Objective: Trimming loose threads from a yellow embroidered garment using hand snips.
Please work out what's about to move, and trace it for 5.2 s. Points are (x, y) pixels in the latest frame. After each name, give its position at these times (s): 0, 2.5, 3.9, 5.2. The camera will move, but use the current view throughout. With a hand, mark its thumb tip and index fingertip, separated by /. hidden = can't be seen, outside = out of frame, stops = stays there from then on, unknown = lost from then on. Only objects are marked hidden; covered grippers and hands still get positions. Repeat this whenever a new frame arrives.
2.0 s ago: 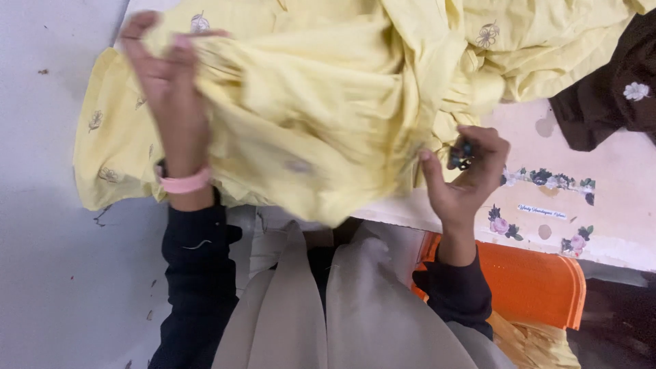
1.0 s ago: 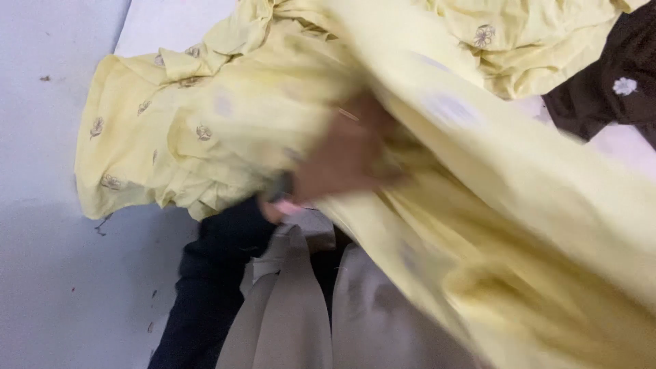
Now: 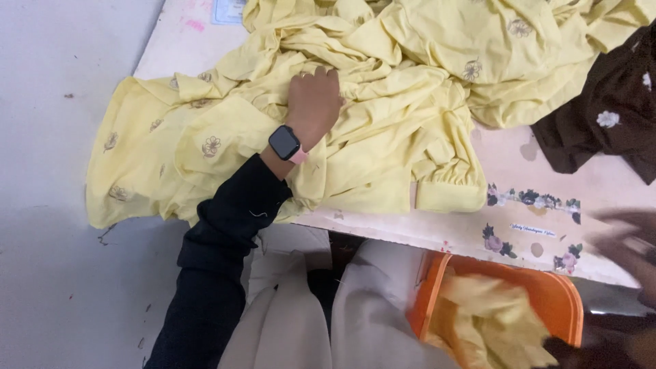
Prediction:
yellow embroidered garment: (348, 128) (377, 135) (365, 112) (375, 97)
left hand: (342, 94)/(331, 82) (206, 202)/(227, 169) (390, 82)/(384, 56) (394, 100)/(383, 95)
right hand: (566, 226)/(570, 204) (570, 238)/(565, 206) (398, 106)/(392, 102) (408, 102)/(411, 96)

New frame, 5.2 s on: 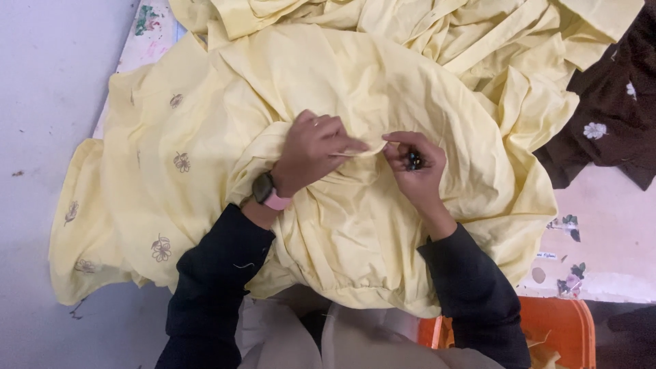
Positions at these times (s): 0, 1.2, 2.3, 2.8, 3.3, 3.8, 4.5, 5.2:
black and teal thread snips: (412, 160) (412, 154) (397, 147) (394, 149) (417, 145) (395, 141) (382, 150) (423, 152)
left hand: (366, 149)/(354, 144) (371, 157)/(377, 127) (372, 150)/(377, 126) (373, 153)/(376, 125) (321, 107)/(294, 123) (347, 136)/(339, 145) (350, 138)/(341, 156) (310, 111)/(310, 119)
right hand: (384, 144)/(386, 139) (378, 145)/(389, 141) (384, 145)/(388, 137) (382, 144)/(386, 140) (386, 133)/(400, 124) (374, 144)/(390, 128) (369, 150)/(375, 140) (389, 138)/(402, 145)

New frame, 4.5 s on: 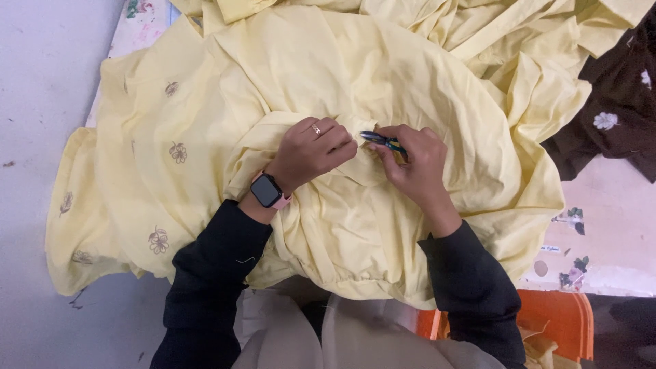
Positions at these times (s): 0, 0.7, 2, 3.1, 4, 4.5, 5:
black and teal thread snips: (384, 141) (427, 144) (406, 141) (381, 135) (415, 142) (375, 159) (367, 161)
left hand: (351, 130)/(342, 148) (310, 101)/(309, 109) (336, 113)/(347, 112) (356, 134)/(368, 131) (344, 136)/(366, 116) (355, 142)/(345, 110) (351, 140)/(330, 117)
right hand: (372, 142)/(377, 132) (392, 129)/(406, 137) (378, 126)/(400, 126) (385, 138)/(385, 130) (383, 133)/(391, 130) (365, 138)/(363, 130) (366, 141)/(358, 138)

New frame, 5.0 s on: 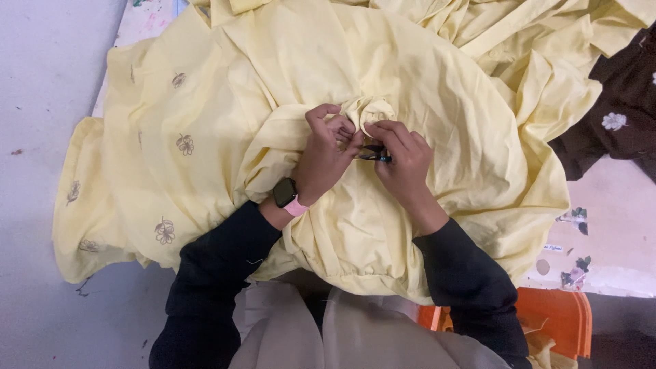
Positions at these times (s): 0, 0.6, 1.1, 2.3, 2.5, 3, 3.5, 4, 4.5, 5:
yellow embroidered garment: (343, 149) (343, 149) (339, 149) (344, 151) (346, 149) (323, 162) (308, 157) (326, 151) stops
black and teal thread snips: (375, 154) (373, 156) (376, 165) (454, 132) (548, 126) (363, 168) (398, 150) (406, 133) (385, 130) (382, 131)
left hand: (359, 132)/(339, 109) (373, 153)/(380, 117) (368, 143)/(366, 110) (279, 90)/(232, 74) (274, 87)/(190, 73) (281, 103)/(339, 91) (345, 123)/(285, 70) (348, 125)/(326, 70) (346, 111)/(340, 120) (350, 121)/(344, 130)
right hand: (375, 133)/(367, 130) (392, 142)/(378, 130) (385, 139)/(378, 131) (465, 106)/(495, 89) (533, 117)/(564, 126) (359, 164)/(350, 133) (353, 158)/(372, 110) (376, 126)/(378, 124) (369, 130)/(384, 116) (365, 129)/(376, 120)

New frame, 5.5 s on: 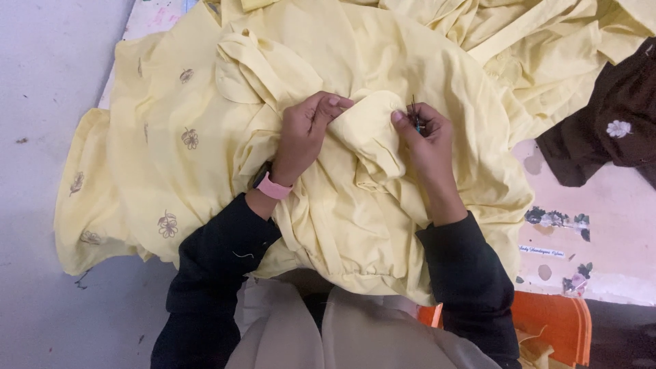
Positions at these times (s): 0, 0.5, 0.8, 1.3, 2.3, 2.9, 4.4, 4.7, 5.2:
black and teal thread snips: (416, 120) (416, 116) (415, 112) (383, 139) (401, 131) (417, 150) (399, 131) (404, 130) (390, 142)
left hand: (332, 95)/(353, 104) (326, 90)/(328, 82) (338, 100)/(331, 79) (338, 105)/(331, 79) (353, 125)/(354, 92) (345, 113)/(341, 73) (354, 125)/(344, 78) (366, 137)/(363, 112) (354, 134)/(353, 139)
right hand: (396, 112)/(402, 121) (397, 114)/(400, 122) (399, 115)/(421, 100) (377, 143)/(384, 135) (376, 128)/(386, 111) (397, 137)/(393, 140) (382, 127)/(393, 120) (386, 123)/(398, 119) (371, 139)/(383, 133)

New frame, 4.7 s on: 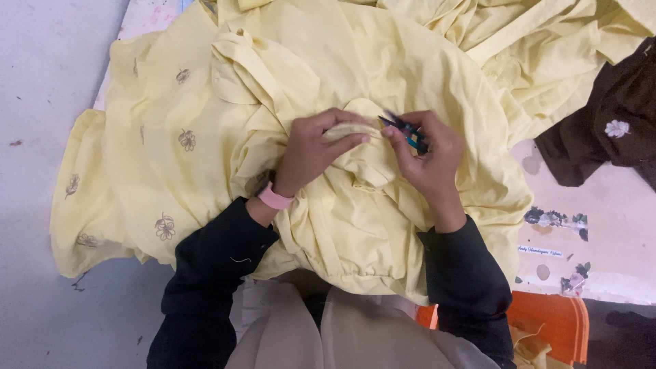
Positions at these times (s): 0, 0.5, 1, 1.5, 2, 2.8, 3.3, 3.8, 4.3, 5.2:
black and teal thread snips: (406, 131) (392, 143) (389, 153) (359, 194) (395, 153) (408, 141) (413, 168) (396, 146) (396, 152) (406, 146)
left hand: (367, 138)/(364, 113) (355, 135)/(354, 140) (364, 155)/(359, 136) (363, 146)/(362, 118) (357, 137)/(363, 123) (356, 134)/(357, 104) (341, 110)/(343, 91) (351, 141)/(346, 140) (360, 144)/(363, 134) (365, 135)/(362, 146)
right hand: (387, 124)/(400, 120) (372, 141)/(385, 134) (357, 160)/(371, 136) (341, 208)/(342, 195) (372, 143)/(370, 135) (384, 129)/(393, 117) (382, 157)/(387, 160) (377, 145)/(393, 133) (373, 147)/(382, 136) (387, 137)/(393, 136)

